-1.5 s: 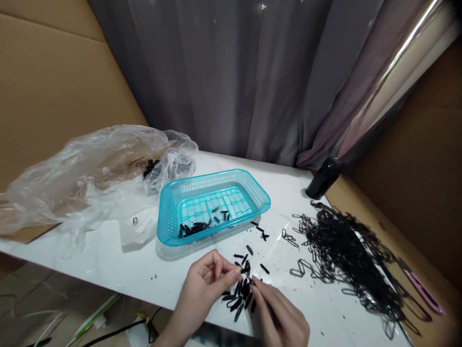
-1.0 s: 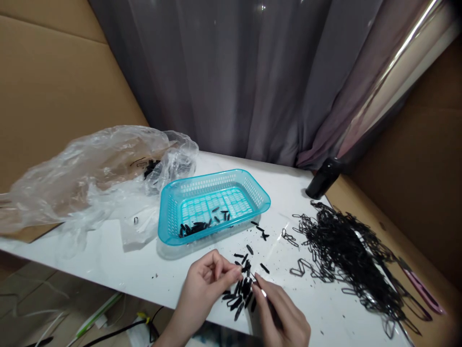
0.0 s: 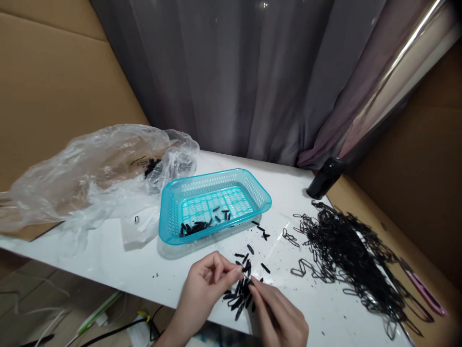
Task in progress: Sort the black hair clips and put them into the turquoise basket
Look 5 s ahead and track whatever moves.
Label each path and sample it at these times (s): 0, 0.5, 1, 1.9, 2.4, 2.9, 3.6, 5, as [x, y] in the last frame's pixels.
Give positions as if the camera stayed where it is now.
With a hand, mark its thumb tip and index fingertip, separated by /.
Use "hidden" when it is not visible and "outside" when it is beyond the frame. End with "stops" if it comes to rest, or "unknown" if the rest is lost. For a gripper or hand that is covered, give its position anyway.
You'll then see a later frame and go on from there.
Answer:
black hair clip: [244, 270] [243, 270] [244, 270] [202, 233] hidden hidden hidden hidden
left hand: [238, 268]/[215, 282] [236, 268]/[214, 284] [237, 267]/[215, 284] [193, 245]/[174, 272] [219, 259]/[221, 257] [229, 267]/[231, 273] [236, 270]/[235, 278] [234, 270]/[229, 280]
right hand: [257, 296]/[250, 287] [258, 294]/[252, 284] [257, 295]/[252, 284] [260, 289]/[259, 283] [259, 290]/[257, 283] [259, 290]/[256, 282] [257, 292]/[251, 283] [258, 294]/[250, 285]

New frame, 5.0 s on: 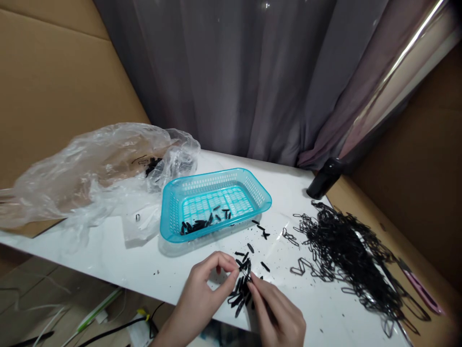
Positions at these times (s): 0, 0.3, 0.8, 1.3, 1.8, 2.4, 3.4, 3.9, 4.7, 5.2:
left hand: [234, 268]/[229, 278] [233, 268]/[229, 279] [231, 272]/[232, 285] [231, 274]/[227, 289] [232, 274]/[226, 284] [231, 273]/[228, 283] [229, 273]/[227, 285] [230, 276]/[229, 284] [230, 274]/[218, 288] [229, 276]/[216, 295]

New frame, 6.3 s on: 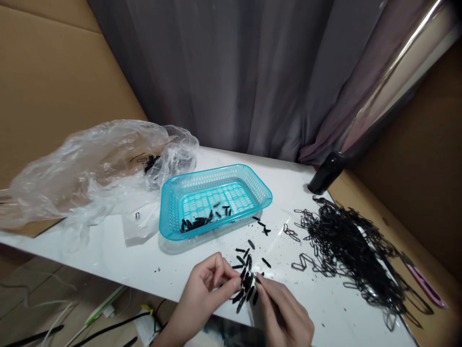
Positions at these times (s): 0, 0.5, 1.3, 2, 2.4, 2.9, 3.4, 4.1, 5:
small black-handled craft knife: [269, 296] [261, 295] [261, 296] [264, 296] [264, 295] [264, 293] [265, 291] stops
black hair clip: [243, 275] [240, 269] [241, 270] [195, 226] hidden hidden hidden hidden hidden
left hand: [240, 277]/[216, 286] [235, 273]/[214, 287] [236, 274]/[215, 289] [186, 242]/[176, 252] [226, 264]/[232, 257] [236, 264]/[240, 262] [239, 260]/[238, 263] [238, 265]/[237, 270] [236, 266]/[236, 273]
right hand: [263, 290]/[256, 285] [256, 290]/[249, 283] [255, 293]/[249, 285] [258, 289]/[252, 283] [257, 289]/[251, 283] [259, 288]/[252, 282] [260, 285]/[253, 277] stops

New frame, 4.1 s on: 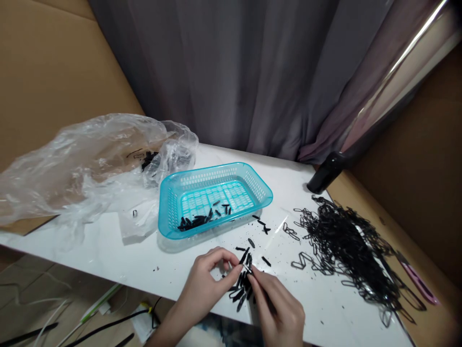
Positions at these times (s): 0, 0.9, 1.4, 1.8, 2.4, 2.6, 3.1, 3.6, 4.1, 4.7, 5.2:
small black-handled craft knife: [261, 287] [263, 289] [263, 287] [267, 289] [269, 289] [269, 291] [270, 292] [269, 292] [270, 292] [261, 289] [260, 289]
black hair clip: [244, 257] [244, 258] [244, 257] [251, 273] [251, 274] [252, 274] [251, 274] [250, 278] [250, 278] [243, 258] [244, 257]
left hand: [238, 264]/[237, 269] [237, 265]/[236, 272] [239, 262]/[233, 270] [247, 273]/[244, 280] [245, 272]/[244, 279] [244, 273]/[244, 277] [246, 275]/[252, 277] [246, 281]/[243, 298] [246, 279]/[242, 300] [238, 266]/[236, 282] [238, 265]/[238, 280]
right hand: [258, 285]/[251, 275] [259, 286]/[252, 275] [258, 285]/[254, 275] [261, 284]/[257, 272] [263, 286]/[255, 272] [265, 286]/[257, 280] [265, 286]/[258, 282] [264, 288]/[256, 282] [264, 287]/[257, 280] [259, 288]/[250, 276] [257, 286]/[250, 273]

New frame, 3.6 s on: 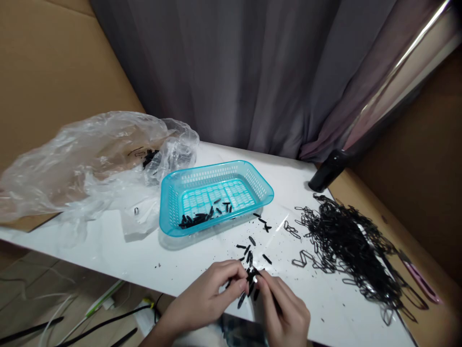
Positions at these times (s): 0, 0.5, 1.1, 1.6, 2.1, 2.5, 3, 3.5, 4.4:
small black-handled craft knife: [270, 289] [271, 289] [262, 286] [261, 286] [260, 285] [261, 285] [262, 285] [261, 286] [267, 288]
black hair clip: [251, 275] [252, 275] [244, 255] [245, 255] [244, 254] [244, 255] [244, 255] [245, 255] [245, 263]
left hand: [247, 278]/[244, 295] [247, 276]/[243, 297] [238, 263]/[237, 279] [238, 263]/[239, 278] [237, 262]/[241, 273] [236, 262]/[242, 271] [237, 262]/[243, 271] [238, 264]/[243, 275] [239, 269]/[239, 284]
right hand: [265, 285]/[257, 280] [265, 284]/[258, 277] [259, 285]/[251, 274] [258, 283]/[251, 271] [258, 282]/[250, 271] [260, 281]/[251, 270] [260, 281]/[251, 270] [261, 283]/[252, 273] [262, 281]/[255, 273]

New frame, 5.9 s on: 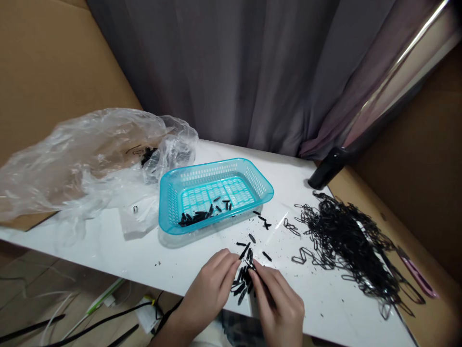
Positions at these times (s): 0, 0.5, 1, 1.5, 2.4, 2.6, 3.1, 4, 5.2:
left hand: [235, 262]/[242, 269] [234, 266]/[243, 270] [241, 263]/[238, 280] [240, 264]/[237, 281] [231, 265]/[242, 265] [227, 266]/[241, 264] [239, 264]/[240, 281] [235, 264]/[228, 283] [240, 255]/[244, 273]

